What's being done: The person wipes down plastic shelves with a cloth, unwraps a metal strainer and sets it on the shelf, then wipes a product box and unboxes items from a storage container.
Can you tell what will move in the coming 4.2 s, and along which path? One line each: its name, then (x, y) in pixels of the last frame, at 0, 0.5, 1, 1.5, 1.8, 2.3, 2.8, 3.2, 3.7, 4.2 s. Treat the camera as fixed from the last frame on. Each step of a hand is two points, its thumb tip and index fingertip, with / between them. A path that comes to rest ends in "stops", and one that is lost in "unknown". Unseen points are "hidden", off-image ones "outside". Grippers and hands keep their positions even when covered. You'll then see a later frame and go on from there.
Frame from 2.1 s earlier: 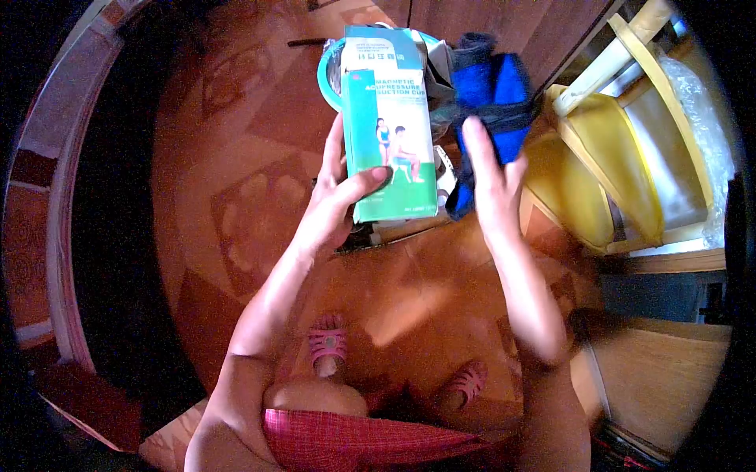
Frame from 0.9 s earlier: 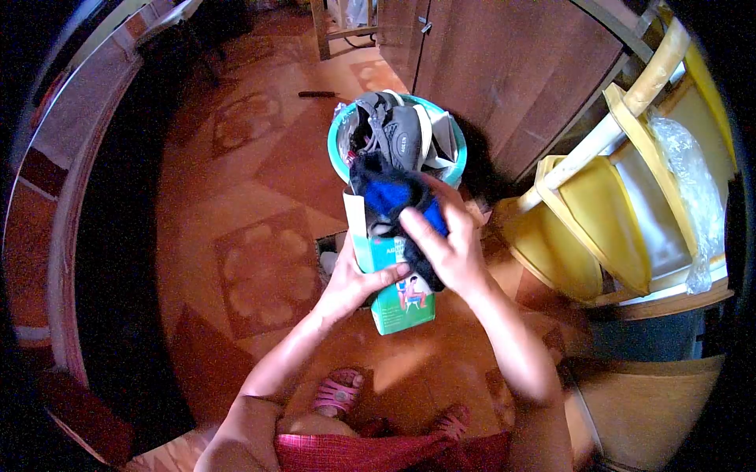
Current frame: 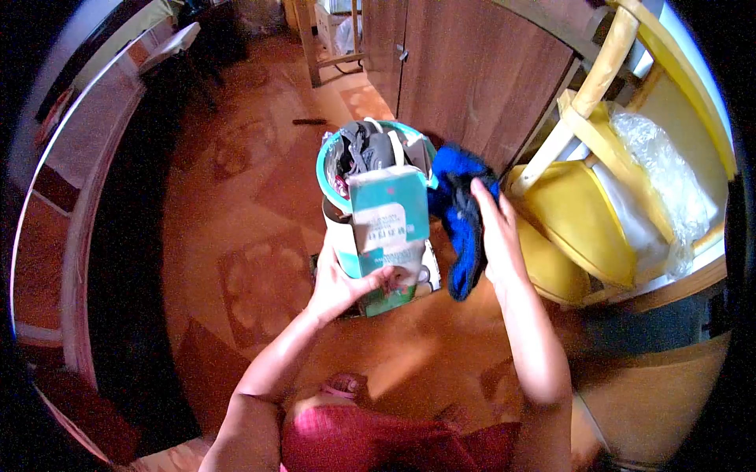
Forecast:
green and white product box: (383, 238) (416, 195) (377, 192) (357, 181) (348, 159) (325, 183) (306, 162) (318, 139) (337, 162) (350, 174)
blue and black cloth: (461, 212) (477, 180) (399, 166) (388, 161) (413, 187) (376, 190) (393, 210) (394, 177) (428, 161) (468, 189)
left hand: (391, 273)/(362, 221) (393, 205)/(388, 176) (397, 219)/(360, 169) (370, 193)/(339, 162) (279, 150)/(330, 140) (335, 188)/(323, 161) (295, 146)/(319, 141) (312, 139)/(381, 133) (313, 156)/(361, 144) (336, 165)/(306, 154)
right hand: (478, 180)/(462, 182) (477, 163)/(467, 166) (381, 199)/(402, 140) (384, 194)/(382, 143) (410, 182)/(408, 157) (383, 221)/(373, 176) (397, 213)/(396, 177) (378, 198)/(434, 140) (416, 182)/(454, 144) (452, 172)/(458, 139)

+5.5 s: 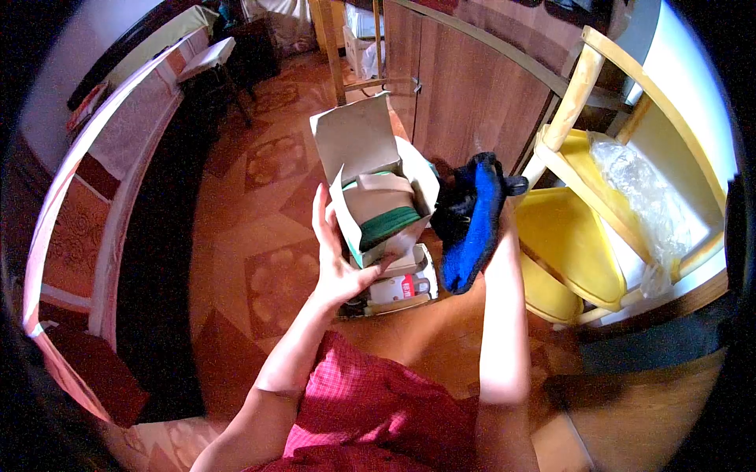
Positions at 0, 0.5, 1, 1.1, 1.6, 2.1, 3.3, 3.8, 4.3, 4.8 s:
green and white product box: (380, 206) (395, 243) (380, 225) (383, 224) (393, 232) (393, 262) (375, 234) (395, 264) (394, 252) (397, 261)
blue and black cloth: (472, 222) (448, 224) (524, 199) (502, 206) (501, 191) (477, 239) (496, 248) (564, 230) (557, 240) (557, 240)
left hand: (389, 263)/(316, 186) (390, 288)/(379, 220) (371, 259)/(352, 205) (368, 255)/(355, 202) (382, 269)/(366, 208) (377, 284)/(403, 248) (386, 269)/(319, 194) (406, 291)/(353, 203) unknown
right hand: (481, 175)/(462, 180) (424, 213)/(439, 176) (538, 166)/(527, 155) (485, 185)/(490, 168) (499, 203)/(512, 162) (457, 228)/(462, 210) (481, 227)/(491, 225) (548, 230)/(570, 205) (421, 234)/(410, 214) (422, 236)/(409, 226)

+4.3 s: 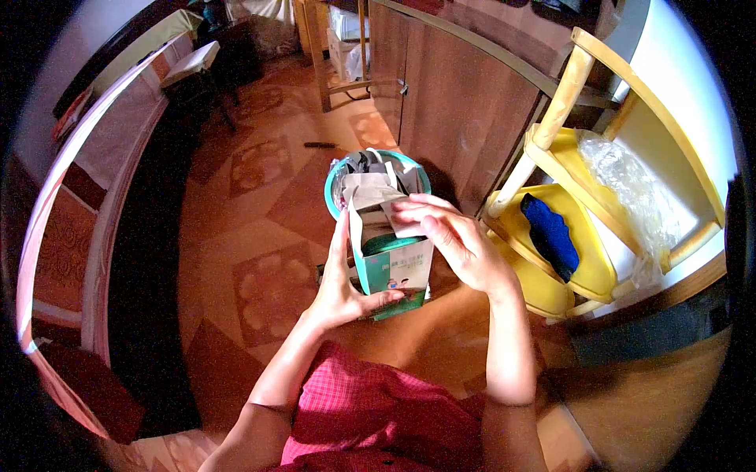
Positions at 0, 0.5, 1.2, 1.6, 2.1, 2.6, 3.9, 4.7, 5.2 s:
green and white product box: (390, 254) (392, 263) (389, 271) (389, 271) (390, 272) (391, 276) (385, 282) (386, 286) (373, 284)
blue and black cloth: (550, 237) (550, 237) (550, 237) (550, 237) (550, 237) (550, 237) (383, 231) (412, 234) (394, 243)
right hand: (416, 235)/(404, 216) (416, 237)/(403, 228) (413, 227)/(403, 208) (412, 224)/(409, 215) (419, 222)/(416, 215) (468, 226)/(459, 223) (391, 232)/(397, 197) (417, 229)/(422, 206) (403, 240)/(411, 210)

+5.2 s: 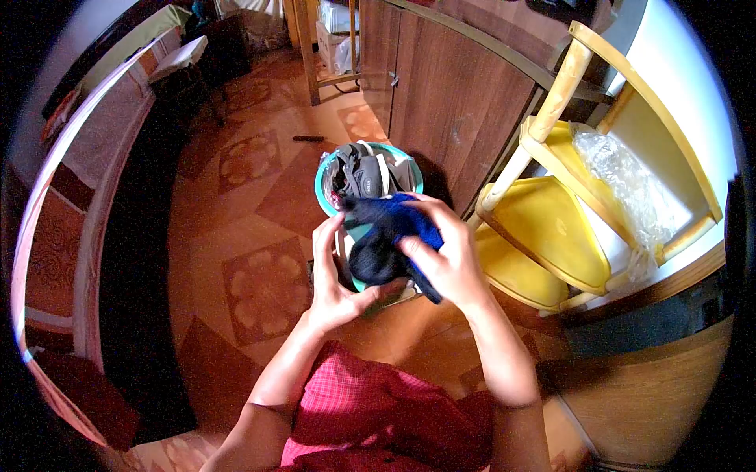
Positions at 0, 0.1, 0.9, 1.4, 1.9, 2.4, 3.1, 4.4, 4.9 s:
green and white product box: (369, 281) (379, 249) (372, 244) (382, 267) (385, 276) (378, 264) (389, 275) (343, 235) (360, 252)
blue and black cloth: (390, 240) (431, 217) (452, 213) (437, 227) (396, 235) (389, 231) (396, 217) (383, 251) (459, 258)
left hand: (386, 282)/(339, 217) (378, 288)/(338, 226) (383, 264)/(305, 193) (393, 300)/(364, 214) (400, 298)/(374, 229) (397, 288)/(359, 217) (372, 251)/(352, 208) (382, 260)/(315, 209) (364, 260)/(315, 207)
right hand: (399, 236)/(407, 204) (424, 210)/(422, 197) (478, 195)/(447, 193) (430, 226)/(427, 211) (401, 242)/(400, 201) (400, 243)/(394, 208) (397, 221)/(403, 198) (366, 271)/(374, 234) (443, 233)/(444, 223)

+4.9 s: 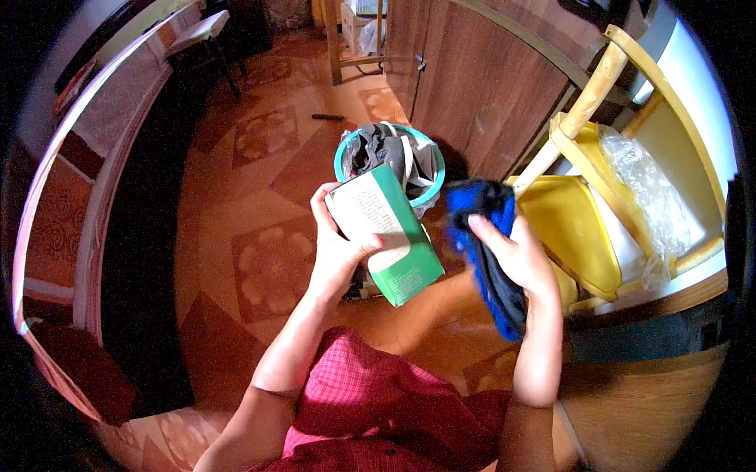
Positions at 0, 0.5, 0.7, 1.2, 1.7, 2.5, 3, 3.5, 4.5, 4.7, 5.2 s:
green and white product box: (384, 234) (392, 266) (382, 234) (342, 221) (344, 212) (331, 213) (343, 213) (341, 211) (346, 217) (353, 222) (361, 226)
blue and black cloth: (486, 248) (380, 234) (393, 278) (399, 290) (370, 249) (391, 273) (388, 217) (437, 239) (452, 238) (393, 264) (431, 243)
left hand: (389, 242)/(338, 184) (333, 207)/(369, 203) (337, 199)/(381, 202) (301, 185)/(330, 184) (314, 195)/(349, 192) (279, 198)/(311, 186) (311, 200)/(344, 189) (293, 197)/(319, 189) (295, 197)/(323, 188) (314, 201)/(349, 195) (327, 205)/(355, 197)
right hand: (471, 221)/(471, 211) (372, 267)/(367, 231) (399, 301)/(378, 282) (403, 307)/(392, 289) (364, 270)/(360, 226) (395, 282)/(386, 254) (375, 228)/(384, 195) (443, 217)/(439, 208) (444, 237)/(449, 208) (402, 265)/(387, 243) (413, 244)/(421, 209)

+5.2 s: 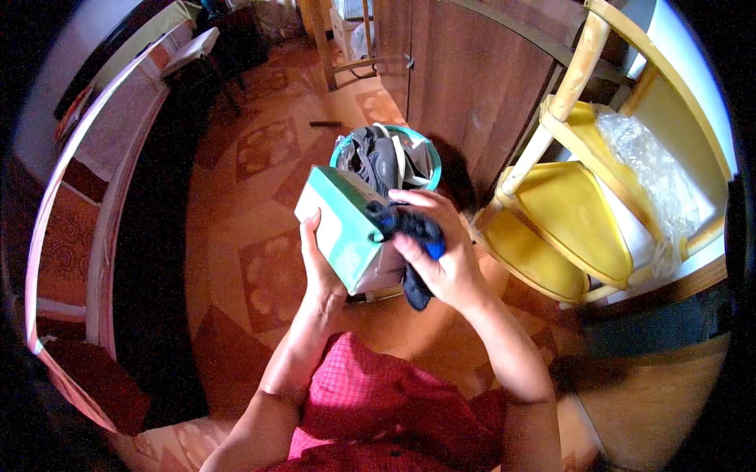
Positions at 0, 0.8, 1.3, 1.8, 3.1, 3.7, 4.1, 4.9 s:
green and white product box: (351, 230) (374, 251) (388, 230) (401, 259) hidden (389, 265) (394, 270) (401, 245)
blue and black cloth: (413, 242) (429, 247) (441, 237) (483, 214) (482, 238) (471, 245) (468, 245) (456, 233)
left hand: (314, 211)/(344, 202) (345, 235)/(364, 221) (401, 259)/(348, 186) (403, 267)/(368, 192) unknown
right hand: (394, 244)/(400, 208) (442, 190)/(405, 196) (433, 213)/(424, 208) (465, 193)/(458, 178) (474, 220)/(457, 211) (453, 229)/(435, 211) (449, 226)/(433, 211) (438, 209)/(445, 203)

